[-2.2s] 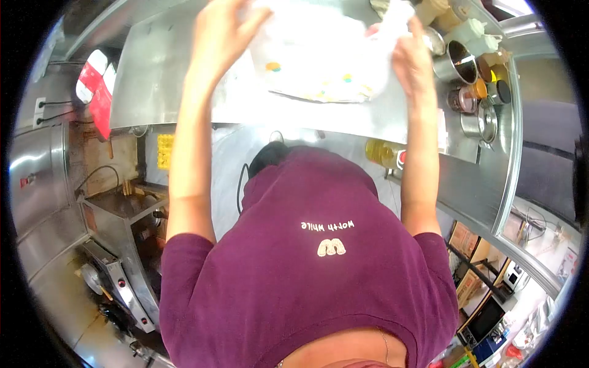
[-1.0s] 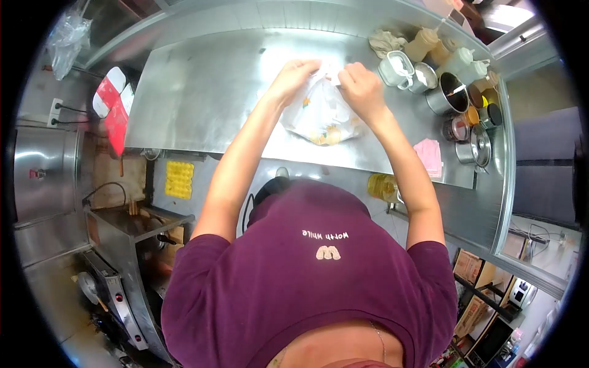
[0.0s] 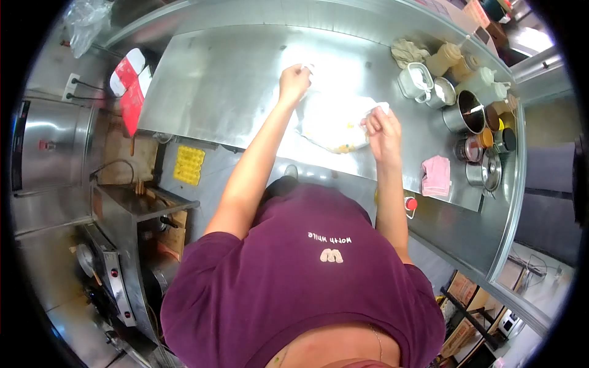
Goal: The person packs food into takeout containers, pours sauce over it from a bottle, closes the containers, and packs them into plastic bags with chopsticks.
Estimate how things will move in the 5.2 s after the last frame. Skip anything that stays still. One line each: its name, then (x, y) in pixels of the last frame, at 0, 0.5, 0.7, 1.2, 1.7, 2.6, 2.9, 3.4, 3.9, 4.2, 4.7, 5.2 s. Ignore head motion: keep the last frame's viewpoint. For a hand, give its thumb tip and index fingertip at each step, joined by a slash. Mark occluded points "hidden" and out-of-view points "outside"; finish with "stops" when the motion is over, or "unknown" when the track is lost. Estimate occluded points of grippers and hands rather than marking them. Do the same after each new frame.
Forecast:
white plastic bag with takeout box: (335, 122) (345, 122) (348, 137) (333, 118) (347, 121) (368, 117) (367, 115) (378, 115) (381, 118) (379, 108) (369, 102) (369, 102)
left hand: (309, 70)/(312, 73) (317, 63)/(322, 71) (370, 94)/(356, 96) (388, 135)/(385, 120) (366, 79)/(361, 72) (336, 85)/(348, 91) (336, 95)/(330, 92) (364, 109)/(345, 96) (354, 96)/(353, 95) (350, 89)/(347, 83) (272, 95)/(273, 90) (253, 62)/(255, 57)
right hand: (381, 107)/(377, 115) (397, 136)/(391, 136) (385, 93)/(366, 85) (353, 126)/(371, 97) (366, 81)/(363, 62) (399, 54)/(391, 62) (421, 96)/(415, 97) (411, 115)/(406, 109) (412, 117)/(407, 112) (410, 105)/(404, 100) (430, 143)/(426, 137) (433, 158)/(449, 163)

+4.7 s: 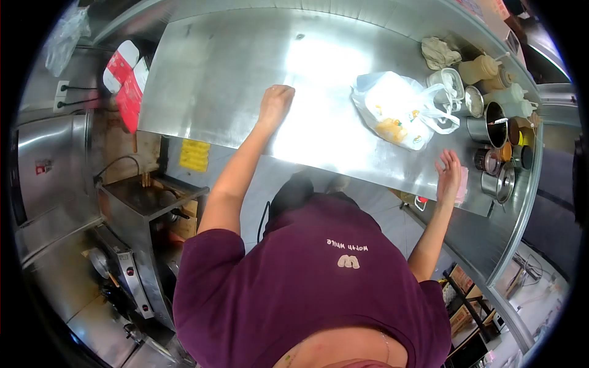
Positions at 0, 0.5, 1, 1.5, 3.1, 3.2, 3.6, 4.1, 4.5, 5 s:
pink cloth: (461, 184) (455, 182) (355, 167) (259, 151) (435, 71) stops
left hand: (291, 96)/(292, 91) (265, 54)/(268, 48) (251, 130)/(259, 130) (247, 154)/(264, 154) (422, 275)/(413, 278) (319, 320)/(325, 323) (357, 296)/(360, 296) (350, 313)/(351, 310) (338, 329)/(338, 326) (314, 355)/(313, 350)
right hand: (455, 162)/(451, 151) (454, 168)/(467, 174) (361, 167)/(361, 155) (246, 146)/(247, 140) (310, 292)/(316, 290) (274, 330)/(276, 328) (261, 340)/(262, 339) outside outside outside

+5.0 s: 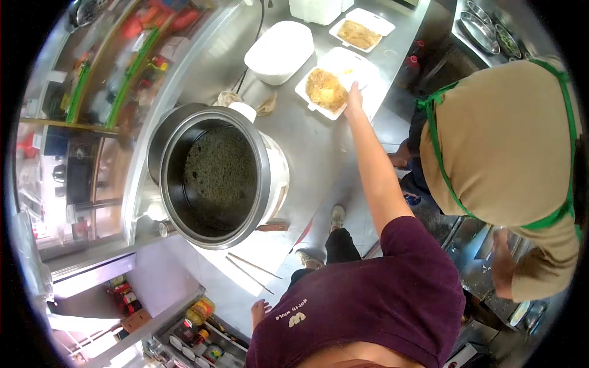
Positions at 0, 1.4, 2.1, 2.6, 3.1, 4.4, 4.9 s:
white clamshell box of noodles and egg: (335, 83) (211, 279) (191, 322) (191, 328) (191, 332) (191, 334) (193, 338)
sauce squeeze bottle: (156, 211) (156, 211) (156, 211) (181, 220) (167, 347) outside (165, 335)
left hand: (262, 301)/(265, 300) (171, 314)/(192, 291) (186, 338)/(188, 325) (192, 348)/(190, 334) (192, 351)/(188, 335) (191, 352)/(186, 337) (196, 359)/(192, 345)
right hand: (356, 82)/(348, 85) (219, 275)/(217, 263) (176, 279)/(177, 266) (178, 215)/(177, 192) (165, 313)/(154, 319) (172, 341)/(166, 345) (170, 256)/(159, 236)

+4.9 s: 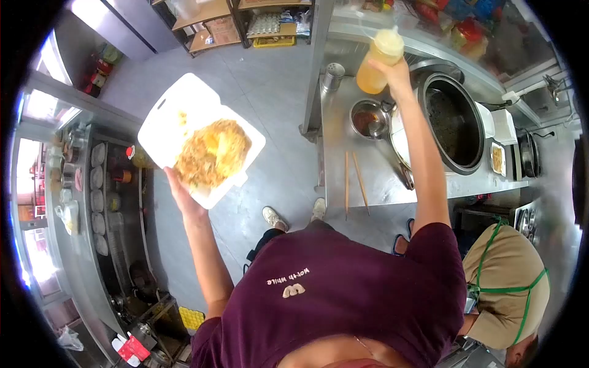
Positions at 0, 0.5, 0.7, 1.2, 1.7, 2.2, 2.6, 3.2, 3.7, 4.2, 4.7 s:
white clamshell box of noodles and egg: (202, 142) (204, 152) (202, 146) (200, 150) (201, 147) (203, 147) (201, 152) (198, 145) (185, 136) (184, 140) (183, 142)
sauce squeeze bottle: (380, 63) (346, 73) (346, 73) (346, 73) (346, 73) (346, 73) hidden hidden hidden hidden hidden
pair of long wooden chopsticks: (354, 182) (354, 182) (354, 182) (364, 180) (355, 104) (169, 98) (201, 74) (240, 114) (193, 110) (203, 114) (220, 91)
left hand: (168, 168)/(182, 148) (169, 179)/(183, 162) (167, 175)/(190, 152) (170, 176)/(191, 152) (173, 170)/(197, 150) (176, 174)/(195, 154) (179, 182)/(192, 160) (174, 173)/(189, 151) (165, 166)/(176, 145) (164, 169)/(174, 148) (161, 171)/(171, 149)
right hand: (371, 61)/(380, 47) (360, 110)/(371, 107) (336, 173)/(354, 171) (351, 165)/(366, 159) (365, 76)/(364, 76) (168, 82)/(166, 86) (199, 67)/(198, 73) (243, 106)/(236, 111) (196, 102)/(192, 107) (202, 117)/(196, 122) (226, 69)/(221, 79)

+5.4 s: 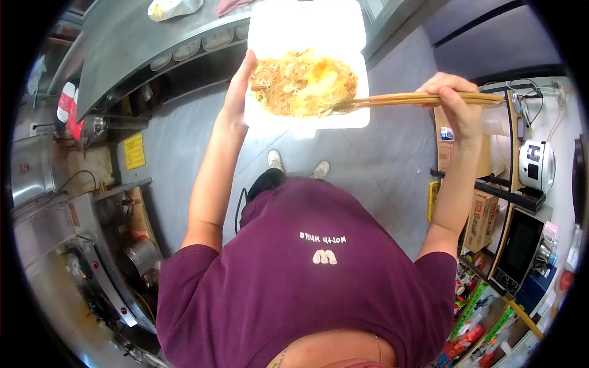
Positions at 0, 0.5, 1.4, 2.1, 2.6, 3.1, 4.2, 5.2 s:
white clamshell box of noodles and egg: (306, 66) (305, 72) (315, 69) (317, 67) stops
pair of long wooden chopsticks: (417, 99) (420, 105) (417, 53) (434, 64) (424, 66) (411, 62) (391, 70) (389, 66)
right hand: (447, 90)/(434, 92) (451, 93)/(437, 95) (437, 68)/(419, 61) (438, 57)/(421, 45) (436, 65)/(421, 52) (442, 65)/(422, 56) (424, 72)/(403, 62) (418, 72)/(396, 67)

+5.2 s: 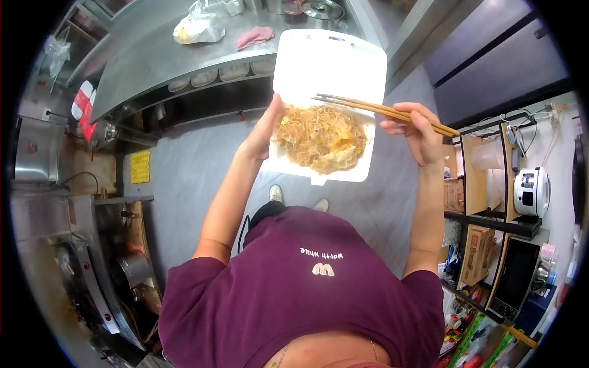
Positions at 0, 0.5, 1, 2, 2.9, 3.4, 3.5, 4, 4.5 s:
white clamshell box of noodles and egg: (326, 108) (322, 107) (312, 104) (312, 104) (309, 111) (313, 89) (314, 76) (294, 83) (232, 90)
pair of long wooden chopsticks: (387, 112) (412, 132) (372, 151) (387, 150) (387, 131) (403, 153) (350, 157) (284, 157) (229, 162)
left hand: (278, 94)/(306, 98) (270, 94)/(301, 97) (268, 93)/(298, 96) (264, 94)/(295, 94) (262, 103)/(292, 101) (262, 90)/(297, 85) (264, 80)/(300, 74) (230, 102)/(250, 69) (229, 107)/(204, 69)
right hand: (411, 117)/(392, 113) (438, 135)/(420, 129) (381, 141)/(363, 141) (417, 145)/(399, 144) (419, 133)/(400, 126) (423, 134)/(409, 129) (361, 125)/(358, 114) (301, 98)/(295, 79) (237, 89)/(225, 84)

